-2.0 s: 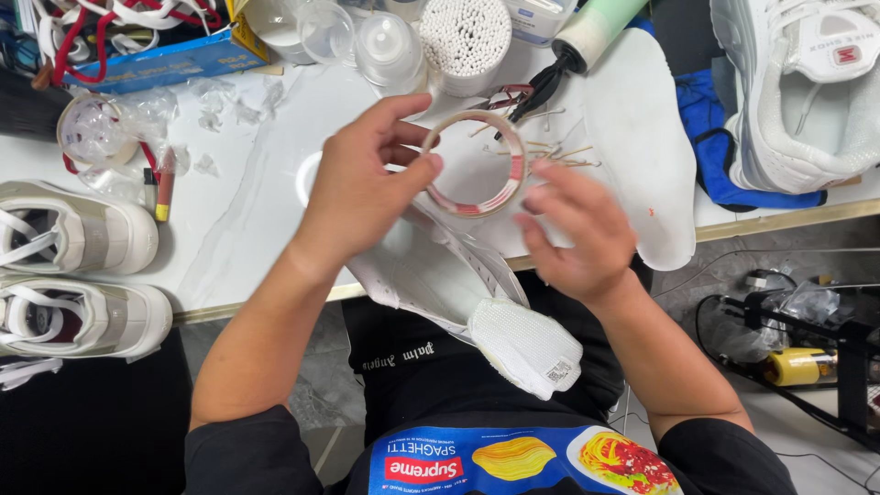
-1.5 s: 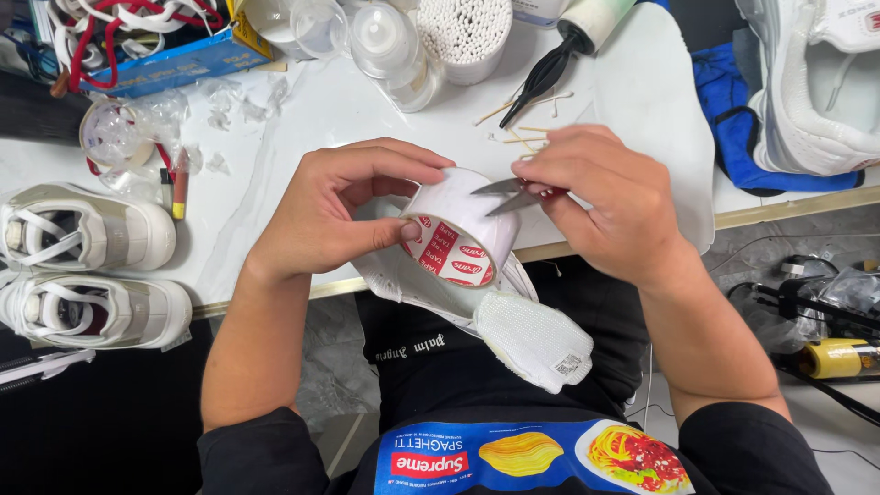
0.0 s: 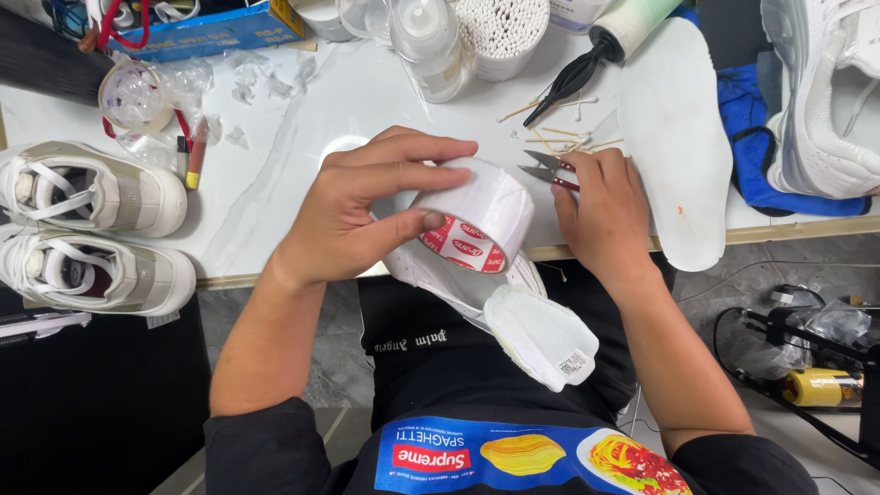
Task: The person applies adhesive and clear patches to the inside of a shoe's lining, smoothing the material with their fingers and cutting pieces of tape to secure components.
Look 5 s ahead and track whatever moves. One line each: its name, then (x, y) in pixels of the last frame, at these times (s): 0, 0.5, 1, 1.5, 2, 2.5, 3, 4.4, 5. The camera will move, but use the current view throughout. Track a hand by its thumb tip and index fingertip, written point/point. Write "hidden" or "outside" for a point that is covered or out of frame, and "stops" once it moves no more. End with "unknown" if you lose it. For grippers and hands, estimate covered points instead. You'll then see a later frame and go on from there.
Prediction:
roll of clear tape: (473, 217) (490, 233) (480, 244) (491, 226) (503, 208) (570, 157) (542, 143) (477, 159) (479, 156)
red-handled thread snips: (561, 170) (564, 173) (570, 179) (570, 179) (570, 179) (570, 179) (570, 179) (565, 170) (595, 195)
left hand: (439, 226)/(461, 180) (470, 192)/(499, 170) (459, 212)/(481, 189) (449, 181)/(472, 152) (459, 190)/(496, 130) (531, 117)/(531, 97) (516, 144)/(504, 112) (467, 113)/(480, 105) (474, 124)/(485, 122)
right hand: (558, 190)/(563, 156) (537, 243)/(548, 194) (537, 252)/(550, 251) (585, 239)/(583, 239) (626, 144)/(626, 135) (655, 52)/(656, 35) outside (577, 190)/(584, 150) (608, 215)/(602, 197)

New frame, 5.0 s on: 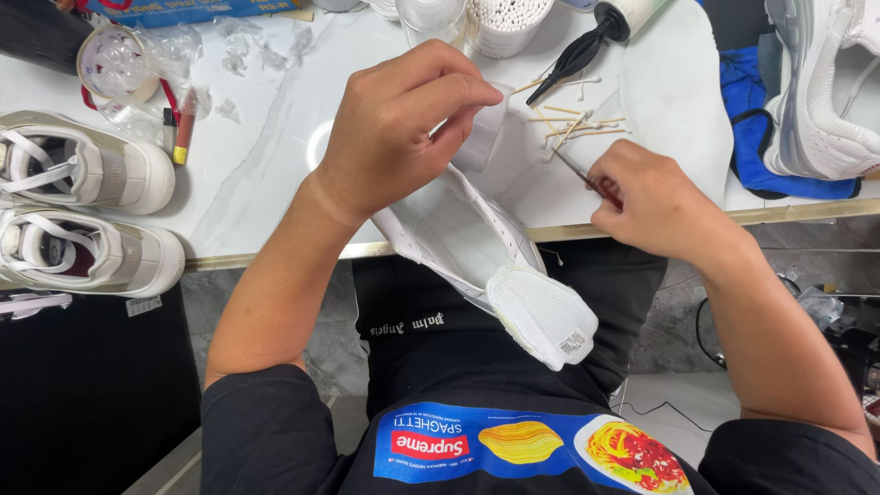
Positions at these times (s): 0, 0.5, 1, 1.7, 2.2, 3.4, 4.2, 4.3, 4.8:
roll of clear tape: (481, 133) (477, 139) (463, 146) (461, 144) (466, 134) (486, 122) (492, 83) (491, 84) (467, 116)
red-handled thread snips: (591, 182) (561, 139) (530, 139) (532, 137) (566, 129) (566, 100) (566, 45) (570, 45) (570, 143)
cut piece of clear tape: hidden hidden hidden hidden hidden (385, 54) (383, 61) (383, 61) (366, 72)
left hand: (476, 99)/(490, 96) (475, 105)/(488, 101) (469, 111)/(485, 102) (465, 104)/(482, 97) (475, 97)/(486, 93) (383, 71)/(376, 60) (383, 79)/(381, 69) (382, 83)/(380, 72) (362, 91)/(354, 77)
right hand: (604, 202)/(598, 184) (550, 165)/(558, 118) (519, 162)/(524, 121) (516, 167)/(525, 121) (500, 172)/(528, 155) (501, 139)/(542, 140) (504, 83)/(546, 87) (509, 74)/(550, 83) (568, 156)/(586, 146)

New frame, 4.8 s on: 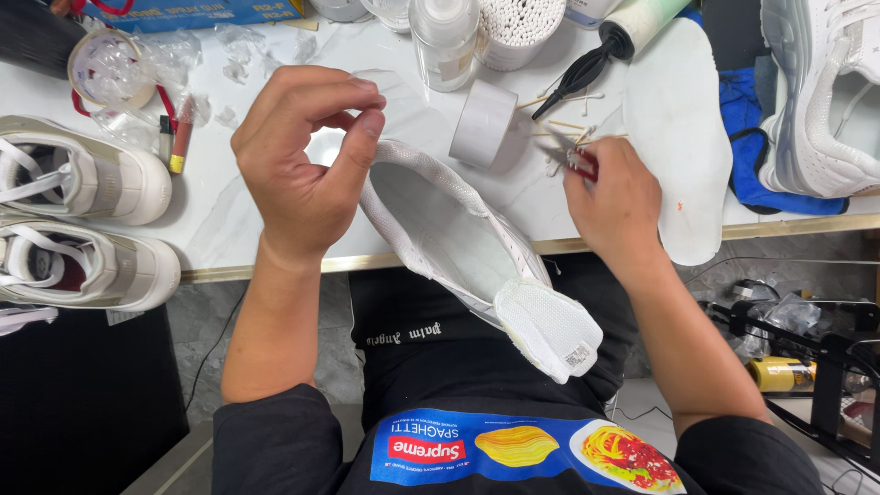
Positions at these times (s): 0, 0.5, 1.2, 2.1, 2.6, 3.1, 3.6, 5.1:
red-handled thread snips: (573, 155) (582, 172) stops
unlaced white and silver sneaker: (455, 239) (455, 239) (455, 239) (446, 232) (447, 260) (449, 248) (448, 239) (457, 255)
cut piece of clear tape: (381, 85) (426, 116) (447, 210) (577, 256) (576, 260) (450, 277) hidden (468, 304)
left hand: (376, 104)/(370, 90) (414, 162)/(411, 117) (422, 172)/(433, 129) (381, 181)/(368, 141) (407, 219)/(405, 163) (436, 221)/(420, 170) (440, 230)/(423, 175) (447, 242)/(427, 179)
right hand: (570, 168)/(589, 158) (562, 185)/(585, 146) (509, 244)/(492, 241) (621, 232)/(592, 240) (632, 291)/(604, 270) (466, 285)/(459, 268) (462, 319)/(441, 272) (501, 321)/(485, 283)

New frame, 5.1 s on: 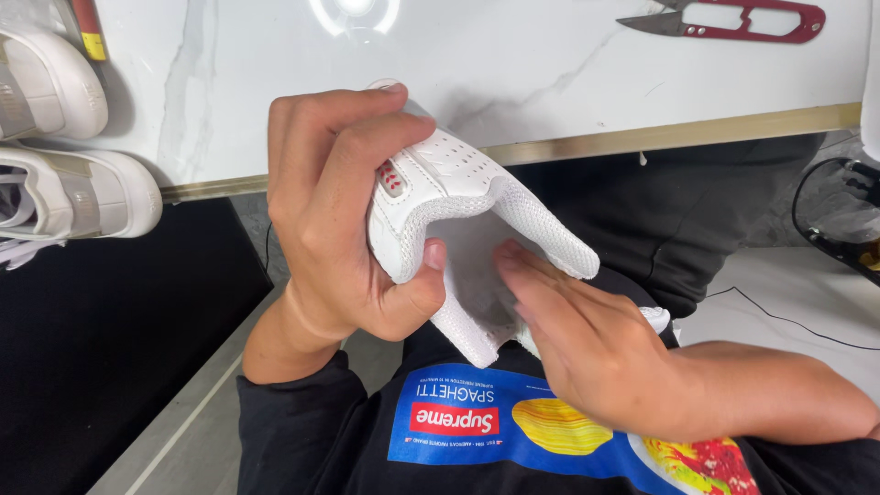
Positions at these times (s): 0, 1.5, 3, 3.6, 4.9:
unlaced white and silver sneaker: (474, 227) (474, 229) (476, 167) (528, 152) (605, 149)
cut piece of clear tape: (492, 282) (491, 284) (632, 249) hidden (551, 204)
left hand: (451, 238)/(417, 122) (449, 238)/(414, 134) (314, 200)/(205, 97) (416, 208)/(421, 69) (525, 214)/(514, 139)
right hand: (537, 301)/(516, 260) (529, 285)/(511, 250) (729, 309)/(710, 239) (659, 227)/(608, 188) (579, 256)/(584, 197)

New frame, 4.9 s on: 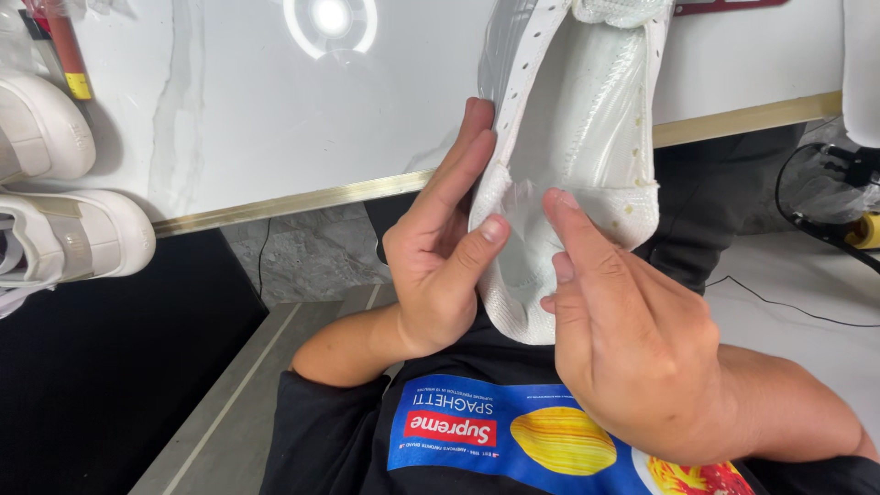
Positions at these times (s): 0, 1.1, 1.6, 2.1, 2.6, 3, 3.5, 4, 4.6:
unlaced white and silver sneaker: (577, 144) (577, 136) (598, 144) (570, 160) (561, 165) (533, 186) (522, 188) (549, 181) (540, 170)
cut piece of clear tape: (525, 206) hidden hidden (808, 178) (762, 165) (868, 210) (851, 217) hidden hidden
left hand: (501, 217)/(483, 143) (503, 222)/(493, 144) (493, 209)/(494, 147) (509, 234)/(465, 151) (535, 276)/(474, 148) (472, 313)/(486, 180) (505, 314)/(487, 213) (517, 311)/(544, 190) (514, 298)/(517, 201)
right hand: (559, 255)/(557, 197) (511, 261)/(544, 156) (582, 241)/(639, 157) (777, 280)/(828, 206) (843, 257)/(790, 177) outside/(842, 247) outside/(800, 273) (566, 293)/(544, 277) (556, 311)/(507, 285)

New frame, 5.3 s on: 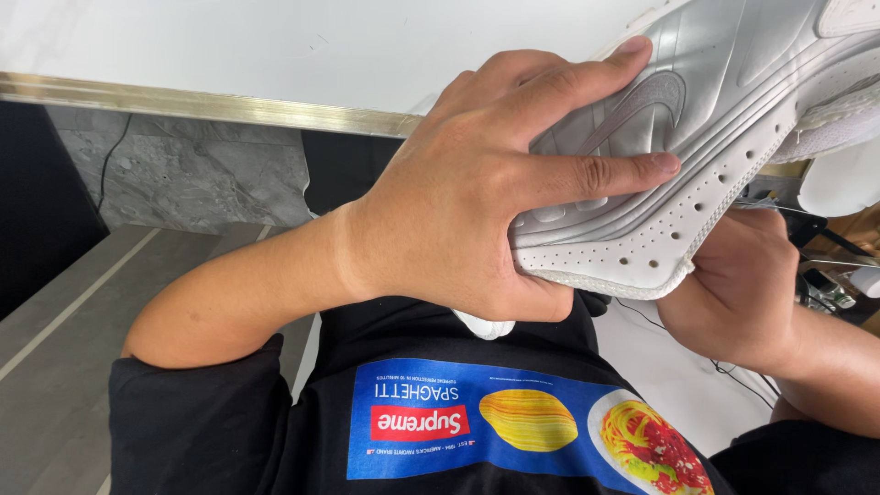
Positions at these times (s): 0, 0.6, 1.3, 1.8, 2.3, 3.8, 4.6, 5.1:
unlaced white and silver sneaker: (681, 144) (691, 154) (683, 148) (688, 161) (687, 153) (671, 147) (683, 167) (690, 167)
left hand: (558, 281)/(671, 178) (572, 279)/(685, 174) (579, 265)/(661, 134) (555, 274)/(663, 169) (565, 268)/(654, 151) (562, 262)/(640, 128) (559, 277)/(655, 158) (565, 284)/(666, 165)
right hand: (644, 239)/(640, 228) (618, 290)/(596, 278) (589, 307)/(587, 272) (682, 252)/(694, 229) (597, 302)/(581, 292) (579, 309)/(578, 301) (618, 310)/(636, 291) (656, 273)/(675, 277)

